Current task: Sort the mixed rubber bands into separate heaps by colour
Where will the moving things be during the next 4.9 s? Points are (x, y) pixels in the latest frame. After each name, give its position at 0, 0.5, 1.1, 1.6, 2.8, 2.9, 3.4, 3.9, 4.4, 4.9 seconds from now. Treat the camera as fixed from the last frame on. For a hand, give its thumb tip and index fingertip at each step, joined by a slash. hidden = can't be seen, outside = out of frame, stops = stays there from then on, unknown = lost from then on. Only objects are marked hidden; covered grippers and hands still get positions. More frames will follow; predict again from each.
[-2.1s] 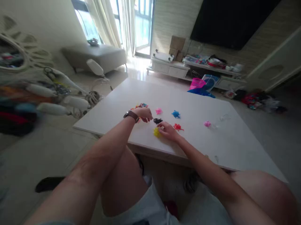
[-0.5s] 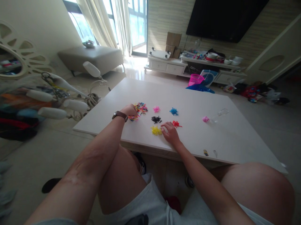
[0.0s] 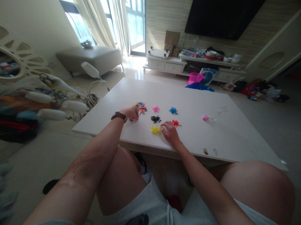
red rubber band: hidden hidden hidden hidden hidden hidden (146, 119) (156, 119) (161, 119) (176, 124)
left hand: (137, 121)/(137, 119) (135, 123)/(135, 119) (134, 120)/(133, 118) (137, 118)/(136, 116) (136, 117)/(136, 116) (137, 116)/(136, 116) (150, 119)/(149, 117) (159, 121)/(158, 118) stops
right hand: (162, 127)/(160, 128) (162, 127)/(160, 129) (162, 127)/(160, 129) (161, 127)/(160, 130) (161, 128)/(160, 130) (161, 127)/(160, 129) (160, 129)/(159, 123) (159, 130)/(157, 120) (161, 128)/(160, 118) (176, 124)/(173, 121)

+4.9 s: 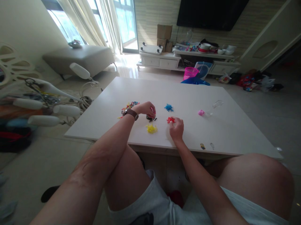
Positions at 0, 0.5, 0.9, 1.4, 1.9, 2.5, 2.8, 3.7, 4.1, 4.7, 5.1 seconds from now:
yellow rubber band: hidden hidden (156, 119) (155, 127) hidden hidden hidden hidden hidden hidden hidden
pink rubber band: hidden hidden (155, 115) (153, 113) (153, 113) (148, 109) (150, 107) hidden hidden hidden hidden
left hand: (156, 118)/(155, 115) (153, 120)/(152, 117) (158, 122)/(157, 118) (158, 113)/(154, 112) (156, 114)/(154, 113) (150, 109)/(148, 108) (152, 108)/(150, 106) unknown
right hand: (171, 121)/(169, 118) (167, 123)/(166, 119) (159, 129)/(155, 121) (158, 132)/(154, 129) (155, 135)/(152, 125) (156, 134)/(153, 125) (156, 133)/(154, 125) (157, 132)/(154, 127) stops

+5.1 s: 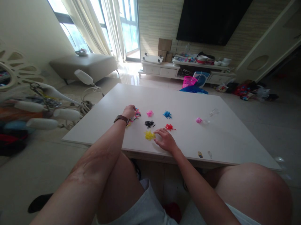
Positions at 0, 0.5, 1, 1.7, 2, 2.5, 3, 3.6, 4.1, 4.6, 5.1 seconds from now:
black rubber band: hidden hidden hidden hidden hidden hidden hidden (140, 113) (141, 114) (148, 121) hidden
left hand: (133, 115)/(136, 112) (138, 117)/(141, 115) (137, 117)/(141, 115) (138, 116)/(138, 115) (137, 115)/(137, 114) (137, 115)/(137, 113) (136, 114)/(137, 113) (135, 115)/(136, 113) (143, 117)/(141, 116) (147, 122)/(148, 121) (149, 129)/(149, 126)

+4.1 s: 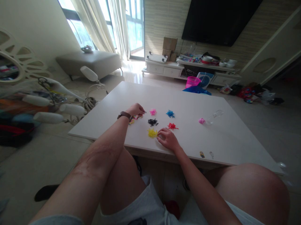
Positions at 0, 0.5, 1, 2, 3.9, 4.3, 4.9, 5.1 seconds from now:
black rubber band: (144, 112) (151, 119) hidden hidden hidden hidden hidden hidden
left hand: (146, 115)/(145, 114) (150, 120)/(151, 119) (152, 127)/(152, 124) (150, 128)/(150, 127) unknown
right hand: (158, 138)/(158, 138) (157, 138)/(157, 138) (157, 137)/(157, 137) (155, 139)/(154, 129) (158, 135)/(158, 134) stops

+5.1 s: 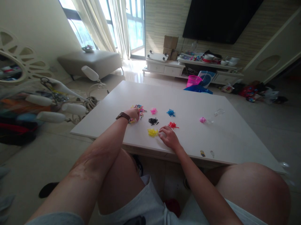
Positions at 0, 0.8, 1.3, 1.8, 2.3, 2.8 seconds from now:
red rubber band: hidden (153, 120) (158, 122) (159, 122) (160, 122) (166, 120)
left hand: (137, 121)/(138, 119) (152, 124)/(153, 121) (158, 125)/(160, 122) (157, 125)/(158, 122) (159, 124)/(159, 121) (155, 114)/(154, 113)
right hand: (159, 134)/(159, 135) (159, 134)/(157, 126) (160, 133)/(159, 123) (160, 132)/(159, 122) (161, 131)/(159, 123) (167, 128)/(165, 120)

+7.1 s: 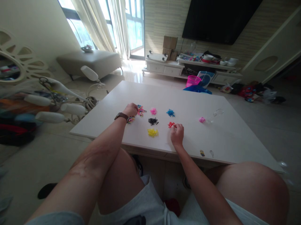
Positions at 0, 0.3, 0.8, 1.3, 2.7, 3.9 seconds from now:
red rubber band: hidden hidden hidden (143, 112) (164, 121) (169, 124)
left hand: (136, 114)/(138, 113) (138, 115)/(141, 113) (138, 115)/(140, 115) (143, 113)/(143, 112) (166, 122)/(166, 118) (159, 133)/(159, 129)
right hand: (174, 126)/(172, 128) (174, 126)/(172, 128) (174, 127)/(172, 128) (173, 127)/(171, 128) (165, 130)/(166, 121) (168, 128)/(166, 122)

